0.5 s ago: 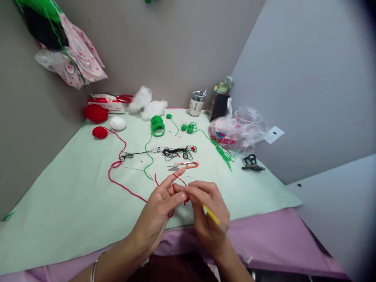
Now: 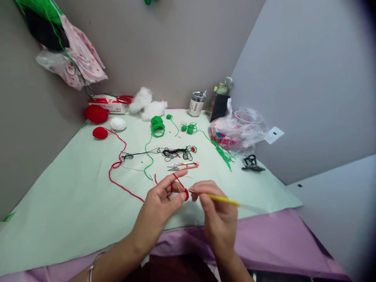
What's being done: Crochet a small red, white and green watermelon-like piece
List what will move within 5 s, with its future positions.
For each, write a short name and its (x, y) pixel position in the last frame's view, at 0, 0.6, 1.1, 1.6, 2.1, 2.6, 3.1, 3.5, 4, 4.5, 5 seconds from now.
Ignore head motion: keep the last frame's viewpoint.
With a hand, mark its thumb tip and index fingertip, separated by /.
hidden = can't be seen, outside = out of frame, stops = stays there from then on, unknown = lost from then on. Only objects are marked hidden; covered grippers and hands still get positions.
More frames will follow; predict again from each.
yellow-handled crochet hook: (223, 200) (222, 186) (225, 230) (234, 222) (231, 232) (218, 252) (215, 255) (212, 235) (224, 199) (230, 210) (223, 194)
left hand: (189, 190)/(187, 171) (191, 192)/(190, 173) (189, 191)/(186, 172) (183, 184)/(184, 174) (184, 184)/(183, 173) (180, 178)/(175, 175) (187, 189)/(186, 173) (187, 189)/(186, 176) (189, 191)/(187, 176) (184, 188)/(186, 174) (186, 189)/(185, 172)
right hand: (200, 192)/(191, 192) (211, 186)/(203, 187) (204, 209)/(191, 200) (206, 208)/(195, 202) (204, 209)/(195, 202) (194, 213)/(185, 203) (191, 215)/(182, 209) (196, 206)/(186, 199) (201, 191)/(194, 191) (204, 199)/(196, 195) (204, 192)/(197, 194)

